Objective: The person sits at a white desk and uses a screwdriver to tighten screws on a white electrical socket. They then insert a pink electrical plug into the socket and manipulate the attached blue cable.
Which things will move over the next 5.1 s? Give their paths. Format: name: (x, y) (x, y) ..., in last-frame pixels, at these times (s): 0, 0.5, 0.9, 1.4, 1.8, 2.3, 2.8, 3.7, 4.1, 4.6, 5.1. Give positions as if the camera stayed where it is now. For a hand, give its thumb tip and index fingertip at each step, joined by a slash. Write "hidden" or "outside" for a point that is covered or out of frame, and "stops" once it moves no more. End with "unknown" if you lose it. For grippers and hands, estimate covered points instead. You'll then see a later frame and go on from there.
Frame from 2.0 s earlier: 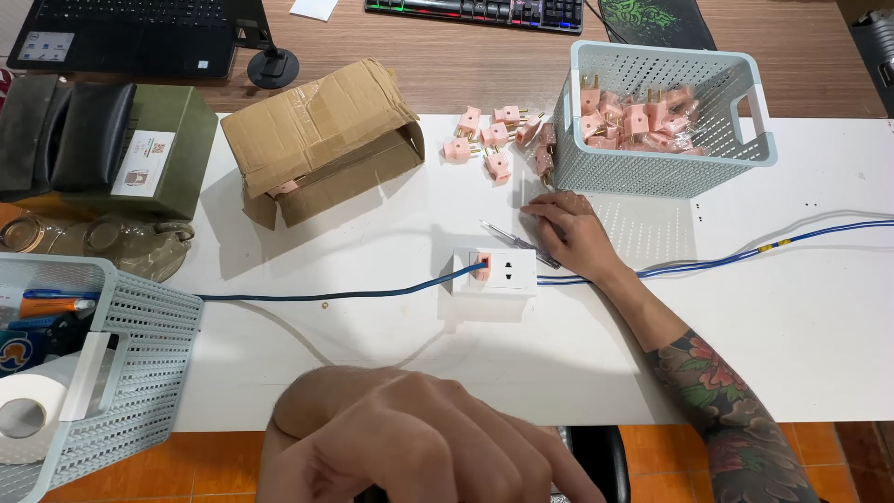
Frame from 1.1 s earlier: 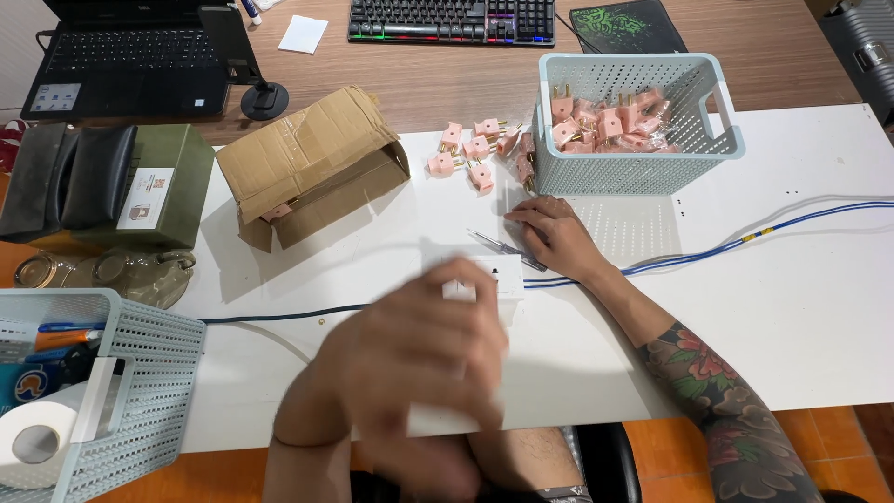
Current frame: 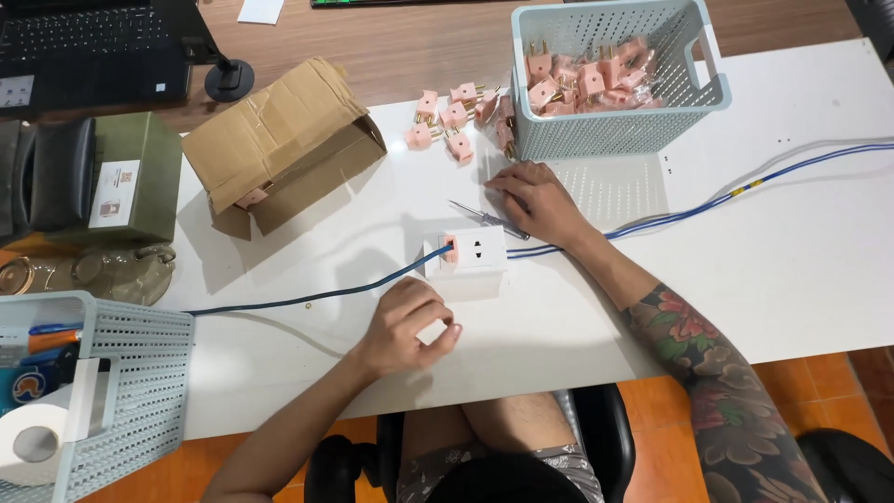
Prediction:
left hand: (458, 332)/(450, 327) (469, 284)/(463, 225) (465, 285)/(460, 228) stops
right hand: (503, 194)/(490, 187) (517, 180)/(500, 173) (517, 178)/(499, 171) (517, 183)/(501, 177) (515, 184)/(499, 179) (512, 185)/(496, 178) (509, 185)/(493, 180) (505, 192)/(492, 187) stops

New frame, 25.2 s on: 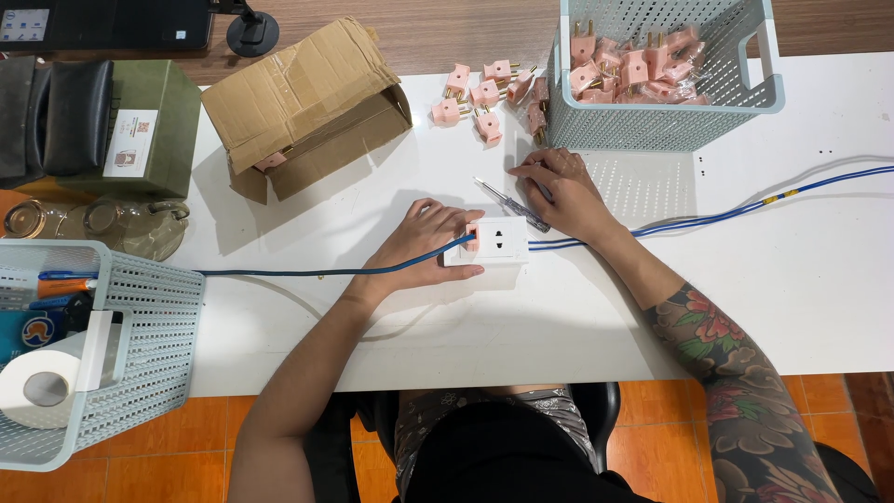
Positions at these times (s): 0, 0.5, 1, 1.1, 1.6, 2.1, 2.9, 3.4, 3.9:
right hand: (526, 182)/(515, 174) (526, 182)/(515, 174) (526, 182)/(515, 174) (526, 182)/(515, 174) (526, 183)/(515, 175) (526, 182)/(514, 174) (526, 182)/(514, 174) (527, 181)/(515, 171) (471, 257)/(465, 222)

